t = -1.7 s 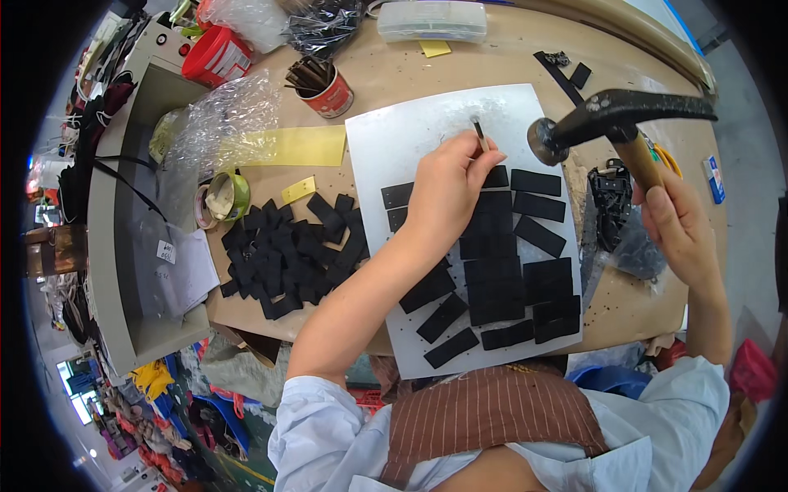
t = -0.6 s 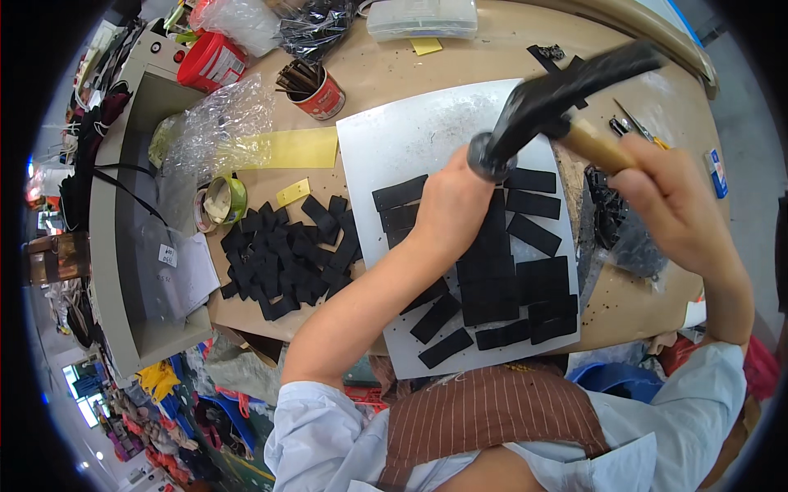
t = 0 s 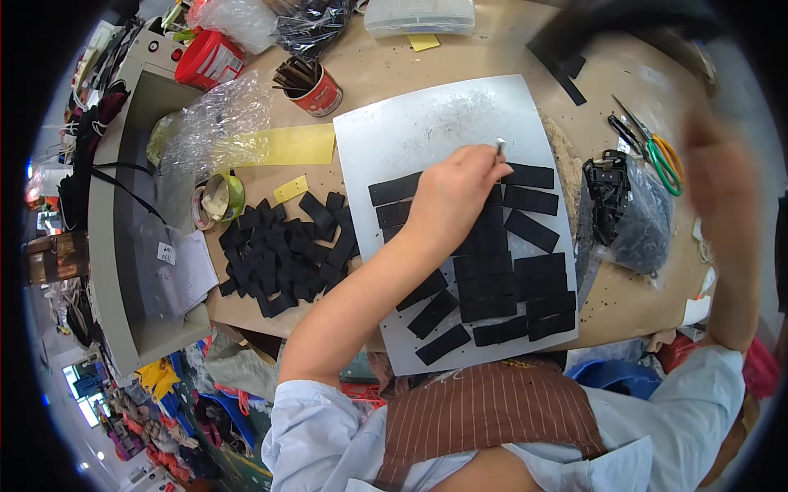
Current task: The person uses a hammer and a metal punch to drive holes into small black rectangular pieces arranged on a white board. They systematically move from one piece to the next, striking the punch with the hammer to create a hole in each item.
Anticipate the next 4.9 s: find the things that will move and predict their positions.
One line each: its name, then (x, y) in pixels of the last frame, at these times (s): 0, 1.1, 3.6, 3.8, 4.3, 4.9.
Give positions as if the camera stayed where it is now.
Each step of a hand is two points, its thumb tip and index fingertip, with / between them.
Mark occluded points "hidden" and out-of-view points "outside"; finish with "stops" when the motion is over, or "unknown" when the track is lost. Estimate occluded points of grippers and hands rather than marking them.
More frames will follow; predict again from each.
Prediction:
hammer with black head and wooden handle: (659, 43) (705, 40) (680, 106) (651, 136) (662, 144) (671, 122)
slim metal hole punch: (499, 155) (421, 170) (452, 158) (441, 151) (456, 164) (404, 159)
small black rectangular piece: (474, 173) (474, 173) (474, 173) (482, 155) (476, 162) (476, 162)
left hand: (500, 165)/(489, 159) (434, 182)/(437, 180) (473, 172)/(466, 173) (462, 162)/(456, 165) (468, 178)/(468, 180) (429, 170)/(432, 170)
right hand: (667, 180)/(657, 165) (732, 131)/(684, 132) (668, 185)/(644, 187) (678, 196)/(651, 196) (690, 200)/(665, 199) (675, 203)/(647, 211)

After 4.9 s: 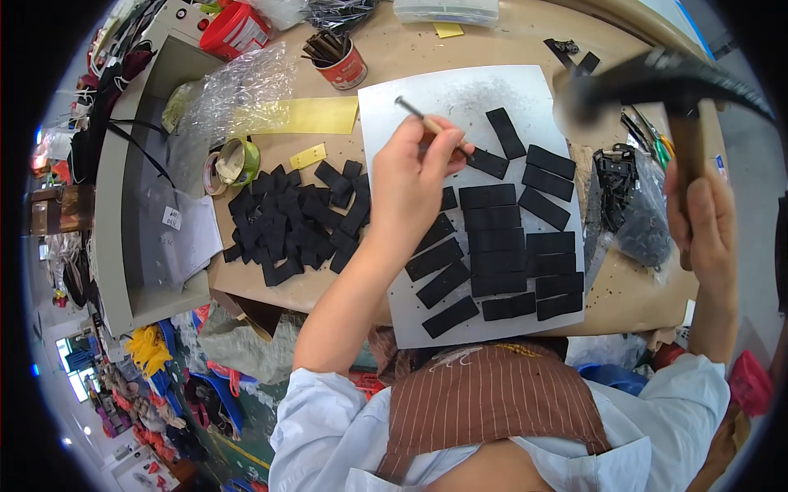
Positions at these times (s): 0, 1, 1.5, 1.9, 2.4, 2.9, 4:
hammer with black head and wooden handle: (681, 108) (528, 167) (757, 163) (674, 103) (658, 154) (581, 167) (645, 183)
slim metal hole punch: (431, 125) (446, 159) (452, 174) (450, 153) (486, 157) hidden (447, 188)
left hand: (454, 138)/(456, 139) (463, 191)/(458, 190) (464, 190)/(454, 189) (471, 168)/(467, 167) (499, 170)/(500, 170) (505, 178)/(495, 178) (466, 194)/(464, 198)
right hand: (686, 180)/(659, 191) (639, 195)/(621, 179) (758, 156)/(717, 154) (678, 182)/(648, 190) (675, 208)/(653, 206) (682, 178)/(664, 171) (665, 229)/(651, 236)

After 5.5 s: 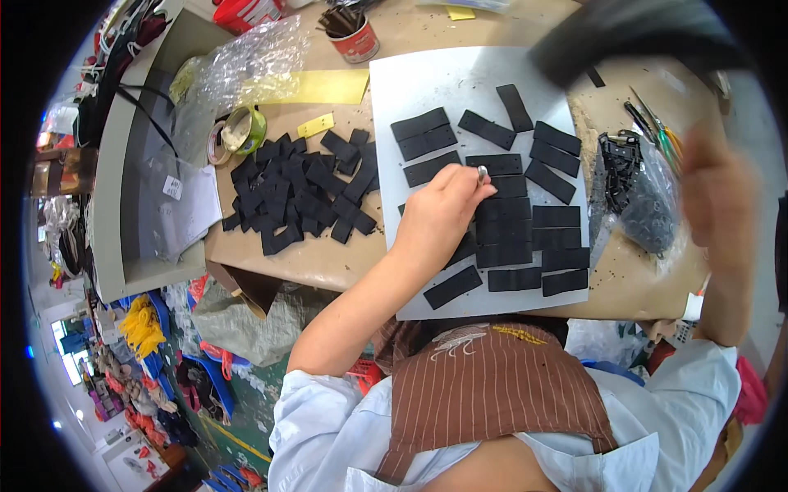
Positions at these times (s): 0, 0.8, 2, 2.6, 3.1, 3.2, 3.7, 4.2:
hammer with black head and wooden handle: (677, 68) (690, 140) (776, 222) (634, 176) (557, 215) (559, 213) stops
slim metal hole punch: (483, 178) (500, 150) (533, 165) (481, 150) (464, 186) (459, 181) (465, 181) (466, 181)
left hand: (482, 189)/(472, 182) (515, 162)/(511, 168) (530, 184)/(517, 176) (498, 160)/(492, 159) (474, 195)/(475, 187) (473, 192)/(475, 184) (476, 194)/(475, 188) (478, 193)/(474, 191)
right hand: (684, 172)/(662, 162) (707, 193)/(683, 195) (758, 211)/(730, 191) (652, 221)/(645, 237) (581, 245)/(597, 243) (582, 244)/(598, 242) (582, 242)/(598, 246) (587, 238)/(602, 243)

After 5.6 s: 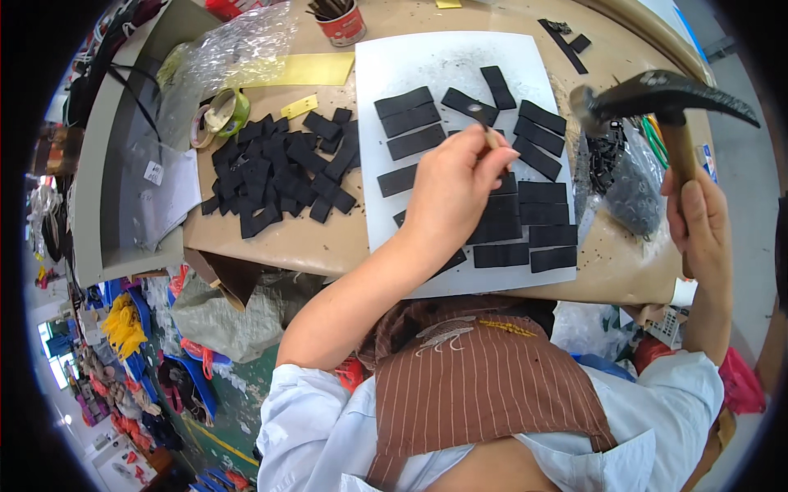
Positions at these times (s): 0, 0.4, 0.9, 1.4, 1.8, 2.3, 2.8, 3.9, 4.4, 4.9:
hammer with black head and wooden handle: (671, 119) (673, 134) (630, 124) (648, 145) (660, 162) (624, 171) (615, 173) (730, 102) (685, 147) (665, 178)
slim metal hole punch: (489, 134) (494, 144) (499, 159) (517, 161) (443, 145) (436, 187) (453, 181) (456, 180) (468, 163) (507, 178)
left hand: (499, 152)/(492, 159) (506, 162)/(500, 166) (504, 169)/(497, 169) (518, 177)/(507, 174) (475, 159)/(470, 166) (451, 196)/(452, 194) (463, 193)/(466, 189) (464, 197)/(461, 192) (489, 188)/(486, 183) (513, 191)/(507, 190)

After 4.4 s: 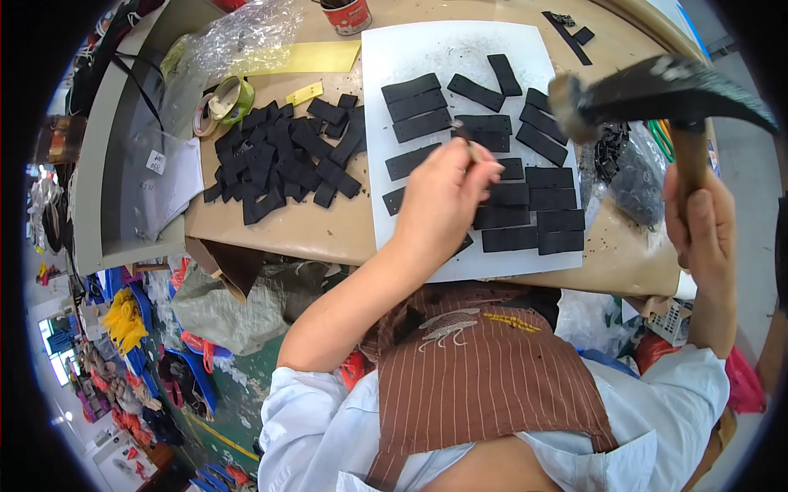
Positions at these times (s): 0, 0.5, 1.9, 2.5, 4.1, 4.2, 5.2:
hammer with black head and wooden handle: (687, 125) (668, 159) hidden (651, 180) (671, 156) (707, 143) hidden
slim metal hole punch: (470, 148) (509, 162) (513, 168) (453, 189) (454, 189) (451, 175) (499, 181)
left hand: (492, 172)/(489, 168) (516, 176)/(510, 175) (521, 184)/(515, 179) (467, 201)/(469, 196) (474, 197)/(458, 189) (478, 195)/(463, 190) (513, 197)/(507, 194)
right hand: (691, 187)/(659, 192) (685, 208)/(658, 205) unknown

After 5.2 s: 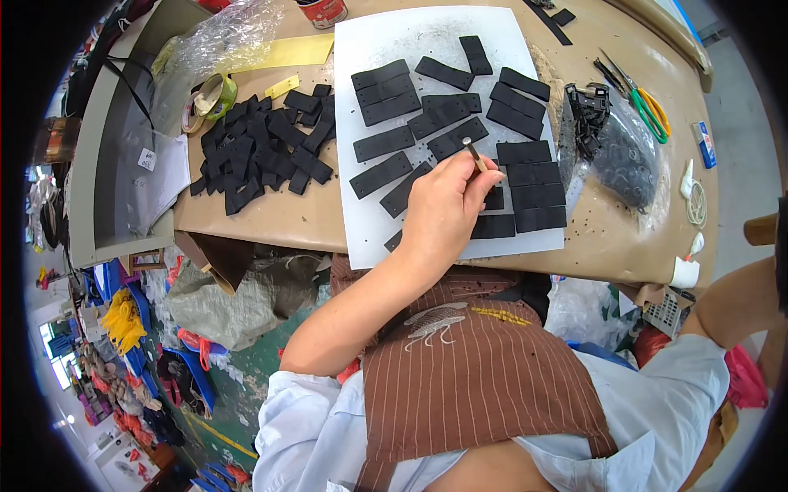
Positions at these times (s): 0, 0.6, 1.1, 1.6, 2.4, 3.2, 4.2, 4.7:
hammer with black head and wooden handle: hidden (709, 115) (589, 176) (601, 208) (583, 193) (754, 267) (714, 192) (624, 208)
slim metal hole punch: (478, 159) (477, 156) (460, 176) (439, 199) (446, 193) (457, 198) (501, 188) (505, 189)
left hand: (492, 174)/(487, 173) (495, 175)/(486, 176) (505, 199)/(492, 192) (454, 211)/(456, 205) (460, 208)/(459, 205) (472, 218)/(458, 216) (511, 203)/(510, 201) (515, 212)/(499, 210)

